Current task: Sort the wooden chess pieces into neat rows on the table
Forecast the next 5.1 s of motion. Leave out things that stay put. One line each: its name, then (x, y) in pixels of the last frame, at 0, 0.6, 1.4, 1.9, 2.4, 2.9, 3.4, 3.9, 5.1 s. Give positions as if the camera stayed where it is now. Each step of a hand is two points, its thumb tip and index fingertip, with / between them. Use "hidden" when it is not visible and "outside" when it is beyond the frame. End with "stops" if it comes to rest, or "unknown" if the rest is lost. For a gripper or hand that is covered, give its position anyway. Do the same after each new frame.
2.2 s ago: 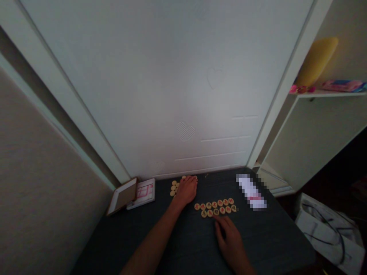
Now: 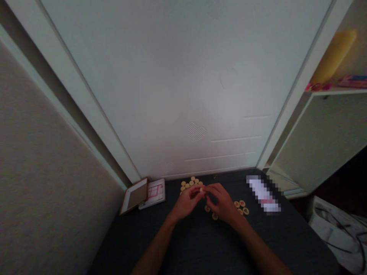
round wooden chess piece, dark character: (202, 190) (203, 198) (203, 197) (203, 197) (205, 195) (206, 195) (206, 198) stops
left hand: (205, 194)/(208, 189) (203, 196)/(206, 200) (203, 196)/(201, 198) (204, 197)/(201, 198) (204, 197)/(204, 195) (206, 201)/(205, 195) stops
right hand: (208, 197)/(203, 191) (206, 204)/(202, 197) (205, 203)/(201, 196) (205, 203)/(202, 197) (207, 201)/(203, 193) (209, 198)/(206, 194) stops

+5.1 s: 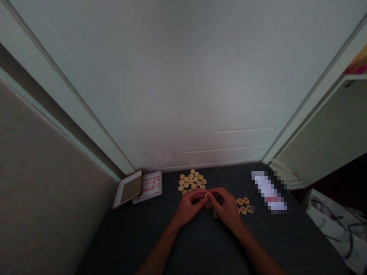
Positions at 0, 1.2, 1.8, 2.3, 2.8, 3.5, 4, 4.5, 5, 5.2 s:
round wooden chess piece, dark character: (206, 196) (208, 198) (207, 223) (209, 217) stops
round wooden chess piece, dark character: (185, 192) (185, 192) (185, 192) (185, 192) (185, 192) (185, 192) (185, 192) (185, 197) (201, 216) (214, 233)
left hand: (208, 200)/(208, 193) (210, 202)/(210, 193) (207, 229)/(208, 221) (206, 223)/(209, 219) (206, 220)/(214, 213) (207, 221)/(214, 216) (199, 214)/(204, 207) (184, 208)/(189, 201) (203, 226)/(207, 221) (216, 241)/(219, 237)
right hand: (210, 195)/(209, 193) (212, 201)/(208, 194) (224, 240)/(218, 235) (220, 236)/(217, 219) (221, 236)/(217, 220) (220, 235)/(216, 220) (223, 235)/(219, 222) (223, 236)/(220, 226) (223, 238)/(219, 228) (222, 246)/(216, 237)

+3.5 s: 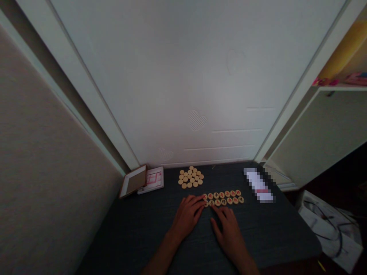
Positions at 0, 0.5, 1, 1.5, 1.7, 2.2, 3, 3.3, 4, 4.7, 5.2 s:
round wooden chess piece, dark character: (184, 186) (184, 186) (184, 190) (198, 205) (209, 219) (211, 220) (210, 219) (210, 221) (212, 220) (246, 211) (241, 206)
left hand: (203, 208)/(209, 204) (196, 201)/(201, 196) (183, 197)/(188, 192) (199, 210)/(202, 206) (210, 222)/(213, 219) (212, 222)/(215, 220) (212, 220)/(211, 217) (210, 219)/(212, 217) (211, 219)/(213, 219) stops
right hand: (214, 220)/(211, 206) (216, 219)/(213, 208) (217, 219)/(214, 211) (216, 221)/(213, 212) (215, 226)/(210, 219) (214, 225)/(211, 222) (212, 228)/(210, 220) (212, 227)/(212, 227) (211, 226)/(211, 218) (246, 215)/(245, 206) (245, 215)/(243, 206)

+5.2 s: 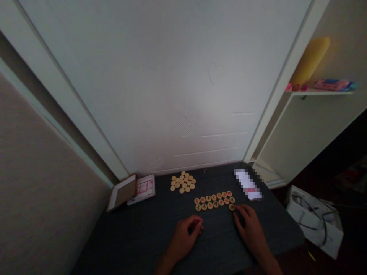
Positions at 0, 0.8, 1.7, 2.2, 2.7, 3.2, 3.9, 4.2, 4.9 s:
round wooden chess piece, red character: (182, 191) (182, 191) (182, 191) (182, 191) (182, 191) (199, 214) (200, 220) (200, 217) (201, 223)
left hand: (202, 223)/(205, 224) (203, 223)/(205, 226) (203, 222)/(204, 223) (185, 201)/(185, 200) (183, 197)/(185, 193) (199, 216)/(201, 214) (202, 218)/(205, 216) (202, 218)/(205, 215) (202, 219)/(202, 221)
right hand: (236, 215)/(234, 207) (237, 214)/(236, 210) (238, 214)/(237, 209) (238, 214)/(236, 209) (240, 215)/(238, 210) (208, 227)/(205, 217) (202, 227)/(199, 216) (204, 225)/(200, 214) (204, 228)/(201, 219)

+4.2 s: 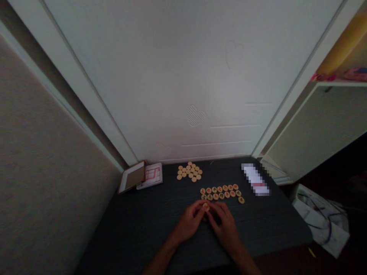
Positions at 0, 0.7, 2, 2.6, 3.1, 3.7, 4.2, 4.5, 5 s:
round wooden chess piece, red character: (206, 206) (207, 212) (234, 201) stops
left hand: (208, 207)/(212, 205) (208, 208)/(209, 210) (212, 213)/(211, 212) (213, 214)/(212, 214) (212, 214)/(212, 214) (212, 215)/(212, 214) (212, 215)/(212, 215) (213, 215)/(212, 216) (198, 194)/(199, 198)
right hand: (210, 214)/(207, 204) (209, 217)/(207, 208) (236, 208)/(234, 202) (237, 209)/(235, 202) stops

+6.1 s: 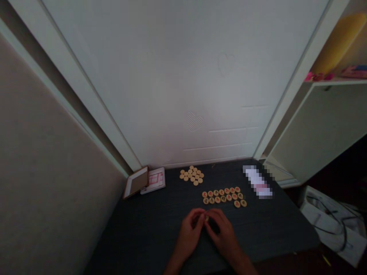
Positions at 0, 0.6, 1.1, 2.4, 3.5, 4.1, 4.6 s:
round wooden chess piece, dark character: (205, 218) (207, 219) (205, 218) (206, 220) (209, 218) (211, 216) (216, 214)
left hand: (206, 215)/(207, 213) (206, 216)/(207, 216) (209, 218)/(208, 218) (207, 220)/(209, 215) (211, 222)/(213, 216) stops
right hand: (208, 222)/(204, 215) (209, 225)/(205, 217) (210, 227)/(206, 219) (210, 224)/(208, 217) (212, 217)/(212, 218) (213, 218)/(212, 216) (218, 215)/(218, 216)

